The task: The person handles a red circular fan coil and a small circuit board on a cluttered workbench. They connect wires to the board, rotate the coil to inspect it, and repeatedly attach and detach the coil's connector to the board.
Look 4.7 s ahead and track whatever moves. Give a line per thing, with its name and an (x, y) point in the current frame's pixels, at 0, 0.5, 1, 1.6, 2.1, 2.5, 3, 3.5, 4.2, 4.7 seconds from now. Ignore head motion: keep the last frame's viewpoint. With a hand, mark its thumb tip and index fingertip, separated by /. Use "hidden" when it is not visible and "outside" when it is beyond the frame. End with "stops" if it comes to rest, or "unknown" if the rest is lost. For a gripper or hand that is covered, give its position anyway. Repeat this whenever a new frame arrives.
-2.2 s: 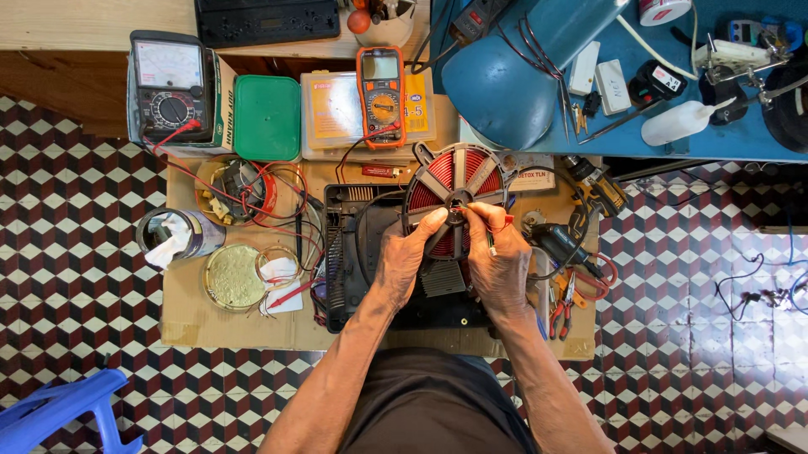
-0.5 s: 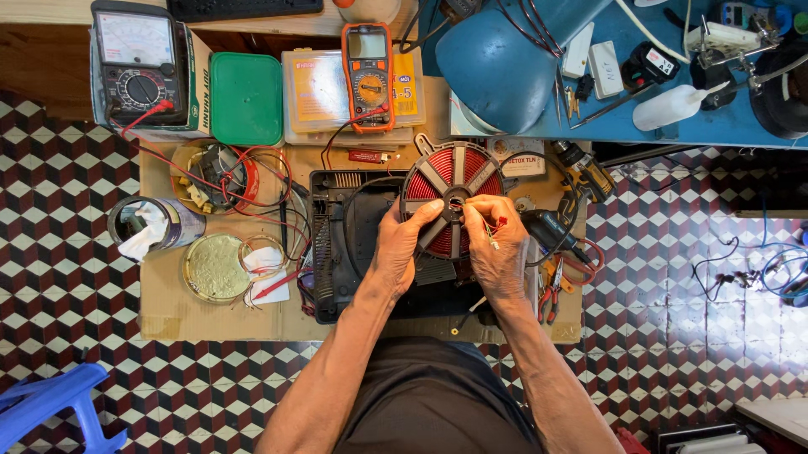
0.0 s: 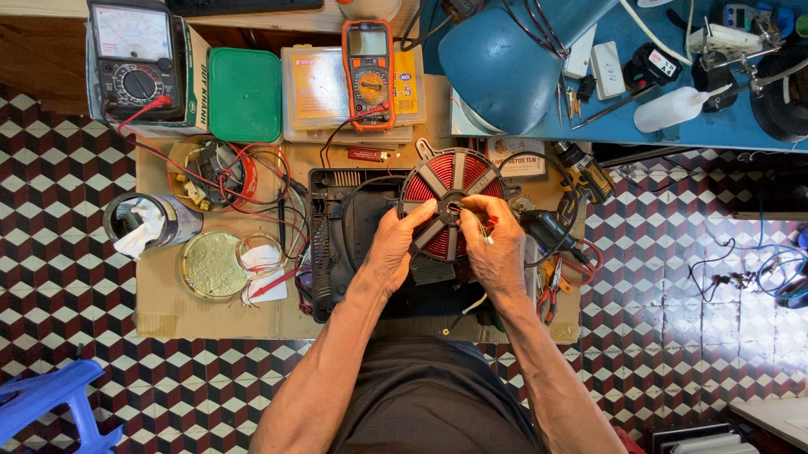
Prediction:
left hand: (429, 204)/(436, 207) (439, 204)/(442, 202) (431, 206)/(437, 204) (435, 206)/(444, 202) (436, 198)/(446, 194) (440, 201)/(450, 194) (439, 202)/(450, 192) (429, 197)/(444, 193) (430, 193)/(441, 194) (471, 214)/(451, 200)
right hand: (466, 212)/(465, 202) (460, 206)/(467, 203) (467, 208)/(472, 214) (467, 206)/(466, 216) (459, 220)/(468, 197) (469, 213)/(475, 210) (470, 214)/(472, 206) (498, 234)/(534, 197) (436, 259)/(468, 208) (416, 309)/(464, 216)

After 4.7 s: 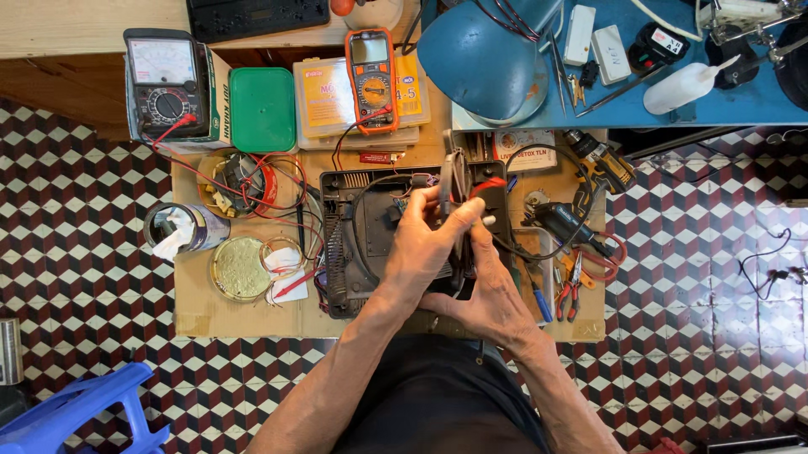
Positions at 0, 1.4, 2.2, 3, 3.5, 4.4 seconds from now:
red circular induction coil: (457, 212) (517, 220) (489, 219) (455, 216) (454, 205) (450, 203)
left hand: (473, 205)/(458, 193) (515, 228)/(469, 175) (445, 191)/(445, 200) (408, 193)/(405, 193) (437, 232)/(422, 205) (435, 219)/(437, 194)
right hand: (424, 303)/(471, 209) (562, 256)/(539, 227) (548, 236)/(520, 215) (516, 230)/(491, 228) (492, 248)/(473, 241) (479, 241)/(463, 248)

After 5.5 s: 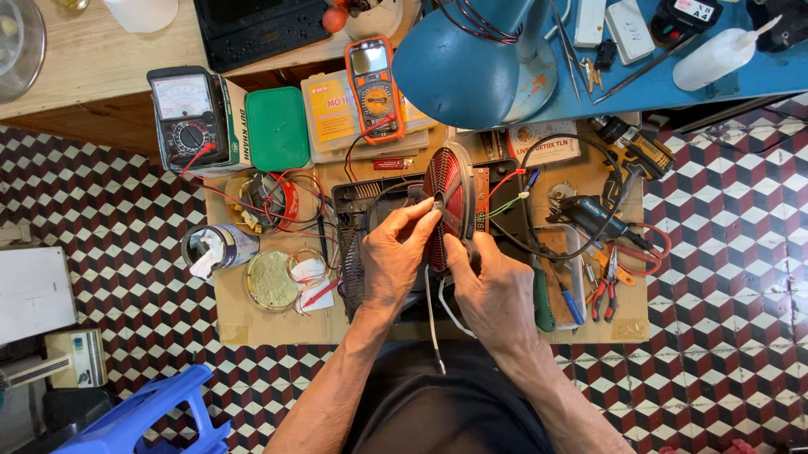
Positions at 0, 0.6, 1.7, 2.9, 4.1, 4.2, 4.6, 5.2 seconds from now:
left hand: (435, 215)/(432, 198) (438, 221)/(437, 206) (429, 231)/(430, 207) (438, 216)/(435, 197) (444, 211)/(441, 200) (443, 211)/(441, 199) (440, 212)/(441, 198) (435, 216)/(441, 210)
right hand: (450, 242)/(466, 255) (464, 246)/(467, 248) (476, 248)/(474, 246) (468, 246)/(470, 246) (461, 247)/(466, 239) (460, 244)/(465, 247) (456, 244)/(462, 240) (472, 264)/(475, 254)

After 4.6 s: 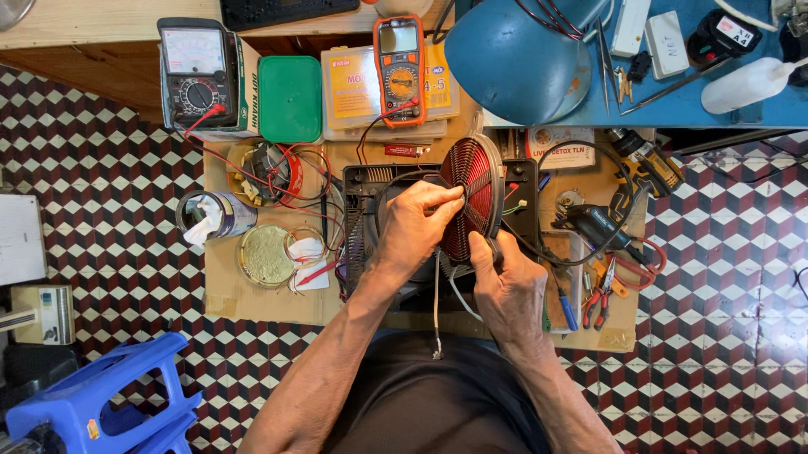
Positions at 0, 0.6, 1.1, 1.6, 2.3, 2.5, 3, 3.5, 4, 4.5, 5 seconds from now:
red circular induction coil: (470, 199) (477, 204) (486, 199) (479, 217) (490, 221) (486, 222) (493, 208) stops
left hand: (459, 202)/(461, 188) (454, 206)/(458, 201) (460, 207)/(412, 168) (458, 223)/(452, 179) (468, 225)/(461, 187) (471, 224)/(458, 187) (473, 212)/(467, 190) (482, 216)/(480, 202) (484, 218)/(487, 209) (485, 216)/(490, 208) (491, 219)/(495, 211)
right hand: (476, 237)/(480, 234) (489, 260)/(492, 250) (510, 256)/(506, 259) (526, 265)/(519, 241) (541, 263)/(532, 248) (547, 249)/(528, 238) (536, 218)/(541, 200) (499, 216)/(506, 200) (499, 215)/(507, 205) (499, 213)/(507, 199) (504, 210)/(511, 201)

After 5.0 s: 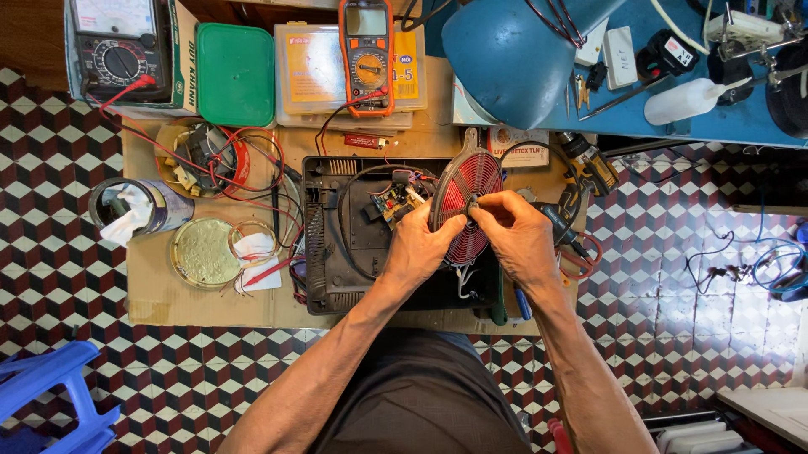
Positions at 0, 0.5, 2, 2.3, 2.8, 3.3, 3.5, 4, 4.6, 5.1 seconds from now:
left hand: (460, 219)/(462, 211) (462, 216)/(459, 207) (453, 207)/(462, 210) (452, 206)/(459, 212) (458, 212)/(466, 215) (457, 207)/(463, 211) (451, 204)/(460, 205) (448, 202)/(452, 207) (436, 197)/(441, 197) (431, 200)/(440, 199)
right hand: (475, 211)/(478, 202) (473, 207)/(482, 201) (487, 215)/(481, 202) (482, 224)/(478, 207) (479, 221)/(487, 211) (476, 216)/(486, 213) (480, 217)/(480, 206) (485, 218)/(480, 202) (482, 220)/(471, 205) (489, 224)/(467, 208)

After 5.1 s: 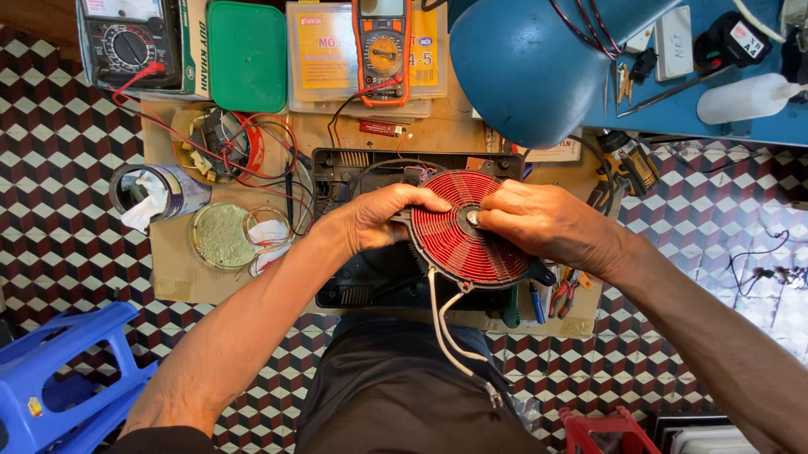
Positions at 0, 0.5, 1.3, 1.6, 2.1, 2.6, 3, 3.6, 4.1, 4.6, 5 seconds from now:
red circular induction coil: (472, 226) (463, 215) (461, 232) (463, 234) (466, 233) (427, 221) (421, 224) (394, 235) (351, 256) (363, 235) (266, 242)
left hand: (443, 203)/(454, 201) (434, 209)/(446, 212) (430, 246)/(442, 235) (433, 254)/(445, 239) (437, 253)/(447, 239) (389, 230)/(397, 224) (383, 230)/(390, 230) (341, 225)/(348, 218) (371, 337)/(375, 260) (343, 255)/(359, 271) (261, 274)/(265, 252)
right hand: (502, 237)/(478, 219) (495, 245)/(480, 217) (466, 255)/(480, 233) (466, 247)/(478, 233) (462, 241)/(478, 233) (647, 341)/(618, 326) (672, 343)/(616, 318) (422, 294)/(419, 275) (371, 315)/(380, 284) (331, 404)/(322, 348) (499, 272)/(487, 274)

